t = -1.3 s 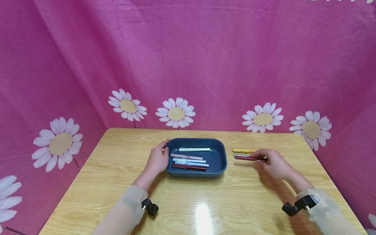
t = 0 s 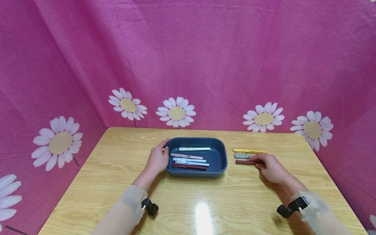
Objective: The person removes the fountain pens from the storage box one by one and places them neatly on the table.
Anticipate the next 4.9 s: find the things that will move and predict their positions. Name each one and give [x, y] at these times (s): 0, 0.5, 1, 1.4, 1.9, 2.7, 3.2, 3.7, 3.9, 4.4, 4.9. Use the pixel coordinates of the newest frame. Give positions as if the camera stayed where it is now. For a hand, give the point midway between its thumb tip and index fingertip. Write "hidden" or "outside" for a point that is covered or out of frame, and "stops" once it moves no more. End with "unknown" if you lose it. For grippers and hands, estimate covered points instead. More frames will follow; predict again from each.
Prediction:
dark red fountain pen: [252, 162] [251, 162] [250, 163] [242, 163] stops
right hand: [253, 161] [253, 161] [253, 160] [252, 157] [246, 152] [232, 149] [222, 146] [211, 145] [208, 145] [203, 145] [200, 147]

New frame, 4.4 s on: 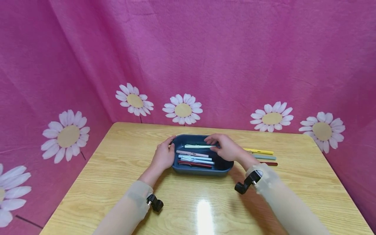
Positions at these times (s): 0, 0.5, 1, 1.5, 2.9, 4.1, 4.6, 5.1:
pale green fountain pen: [200, 146] [200, 146] [199, 146] [198, 148] [198, 147] [208, 145] [220, 146] [234, 148]
right hand: [209, 143] [206, 145] [203, 146] [202, 147] [204, 145] [215, 145] [226, 146] [239, 148]

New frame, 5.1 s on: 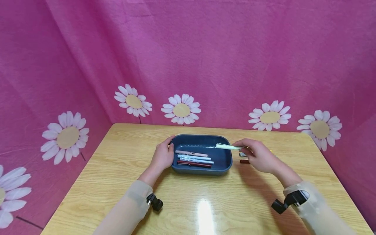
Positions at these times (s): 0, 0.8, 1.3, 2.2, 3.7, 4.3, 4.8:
pale green fountain pen: [232, 148] [251, 158] [257, 166] [257, 168] [262, 169] stops
right hand: [237, 147] [255, 157] [261, 164] [260, 165] [214, 144] [205, 143] [200, 145]

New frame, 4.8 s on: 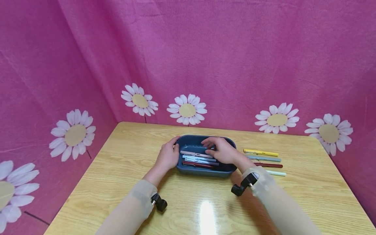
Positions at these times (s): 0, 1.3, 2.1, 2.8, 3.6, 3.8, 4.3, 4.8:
pale pink fountain pen: [196, 155] [196, 153] [200, 149] [207, 150] [233, 154] [241, 157] [256, 166] [266, 170]
right hand: [205, 146] [199, 151] [206, 148] [210, 149] [236, 153] [242, 156] [254, 164] [265, 169]

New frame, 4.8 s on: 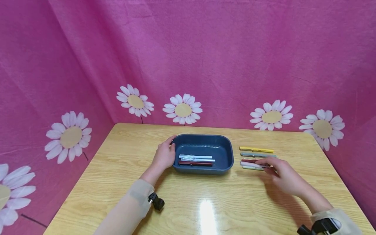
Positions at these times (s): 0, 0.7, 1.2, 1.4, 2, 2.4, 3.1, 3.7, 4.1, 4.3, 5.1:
pale pink fountain pen: [258, 166] [263, 173] [263, 173] [263, 174] [250, 173] stops
right hand: [259, 165] [263, 171] [262, 171] [262, 172] [256, 165] [242, 157] [224, 151] [211, 150] [205, 149] [202, 150] [198, 152]

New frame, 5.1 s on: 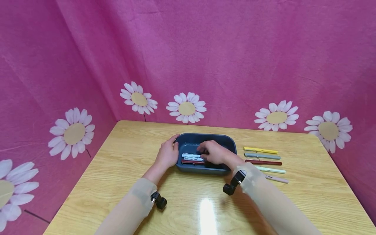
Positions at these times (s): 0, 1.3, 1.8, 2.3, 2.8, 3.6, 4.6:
light blue fountain pen: [196, 155] [201, 149] [210, 145] [223, 145] [240, 151] [260, 168] [270, 184]
right hand: [201, 152] [207, 147] [214, 144] [228, 146] [244, 152] [263, 167] [270, 182]

